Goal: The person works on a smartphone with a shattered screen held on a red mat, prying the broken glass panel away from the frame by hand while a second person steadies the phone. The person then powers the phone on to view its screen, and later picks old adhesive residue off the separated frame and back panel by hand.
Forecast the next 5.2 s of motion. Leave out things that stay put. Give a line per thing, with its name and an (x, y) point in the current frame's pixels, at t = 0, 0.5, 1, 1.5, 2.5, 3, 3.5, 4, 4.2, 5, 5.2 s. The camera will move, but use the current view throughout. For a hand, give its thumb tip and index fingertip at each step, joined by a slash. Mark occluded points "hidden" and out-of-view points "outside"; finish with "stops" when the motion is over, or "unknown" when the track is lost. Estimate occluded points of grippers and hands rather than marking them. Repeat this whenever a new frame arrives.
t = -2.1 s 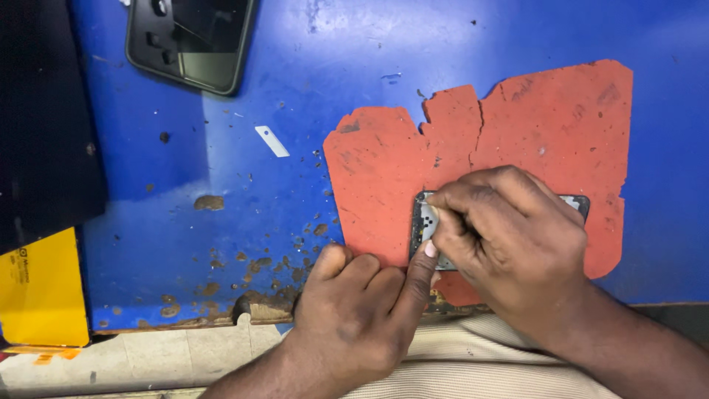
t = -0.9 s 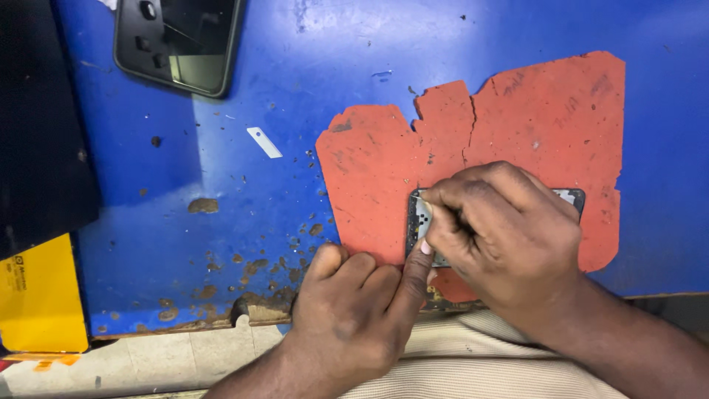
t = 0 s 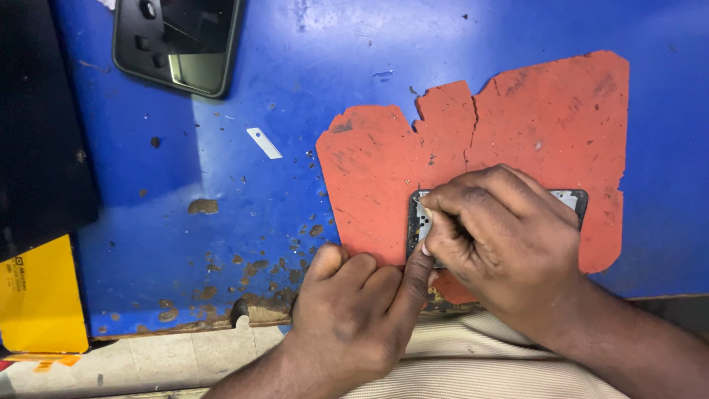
tiny scraping pick: (420, 203) (418, 204) (419, 206) (419, 207) (419, 221) (420, 227) (420, 209) (422, 221) (417, 228) (419, 230) (419, 213)
right hand: (435, 214)/(441, 202) (436, 212)/(442, 198) (436, 215)/(440, 202) (435, 219)/(439, 203) (431, 230)/(437, 211) (427, 238)/(439, 223) (437, 224)/(442, 211) (435, 230)/(439, 215) (428, 240)/(437, 224) (430, 235)/(438, 221) (433, 227)/(441, 213)

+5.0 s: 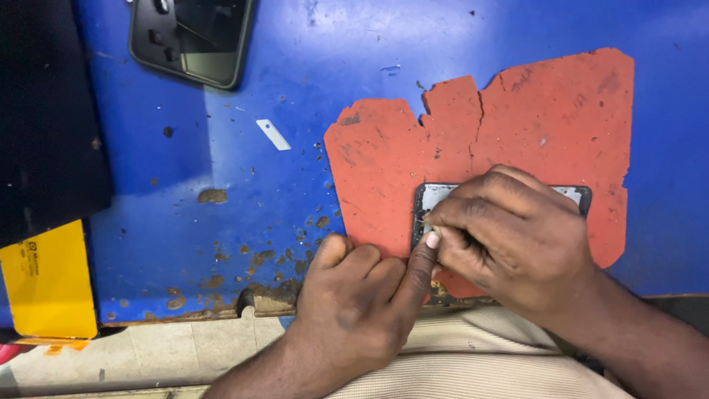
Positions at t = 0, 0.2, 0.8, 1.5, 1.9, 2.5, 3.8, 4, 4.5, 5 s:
tiny scraping pick: (423, 223) (423, 207) (425, 195) (426, 193) (426, 192) (428, 188) (426, 192) (430, 190) (432, 186) (425, 194)
right hand: (434, 228)/(442, 214) (437, 220)/(445, 206) (444, 206)/(445, 192) (447, 202)/(447, 190) (446, 202)/(446, 187) (445, 202)/(452, 193) (447, 201)/(451, 192) (448, 198)/(453, 192) (448, 197)/(457, 194) (440, 204)/(447, 194)

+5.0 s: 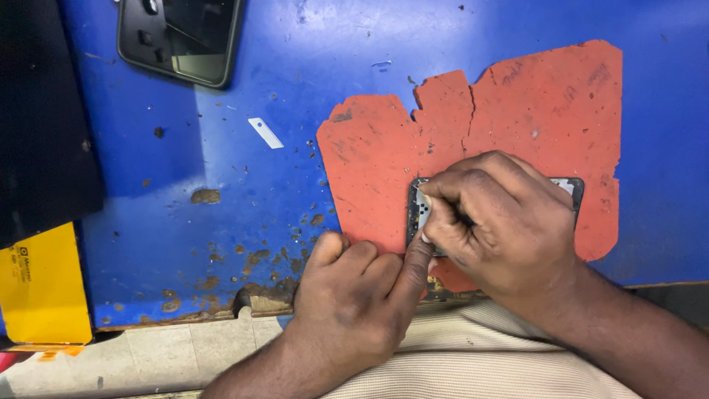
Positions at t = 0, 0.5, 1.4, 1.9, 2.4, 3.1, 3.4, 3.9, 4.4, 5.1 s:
smartphone frame with silver plate: (493, 217) (493, 217) (493, 218) (493, 217) (493, 217) (493, 216) (493, 215) (477, 197) (477, 200) (482, 212)
tiny scraping pick: (419, 188) (417, 193) (418, 198) (417, 204) (415, 209) (415, 210) (431, 174) (516, 170) (596, 166) (495, 218)
left hand: (407, 289)/(426, 234) (408, 286)/(426, 233) (404, 284)/(425, 232) (408, 285)/(426, 234) (407, 285)/(423, 236) (408, 282)/(424, 233) (408, 279)/(423, 231) (421, 221)/(405, 167) (337, 197)/(342, 150) (420, 282)/(437, 238)
right hand: (434, 198)/(440, 188) (436, 199)/(439, 186) (436, 204)/(438, 188) (431, 208)/(437, 194) (426, 224)/(435, 204) (429, 211)/(430, 195) (448, 184)/(451, 170) (535, 160)/(540, 148) (606, 178)/(619, 165) (511, 215)/(512, 200)

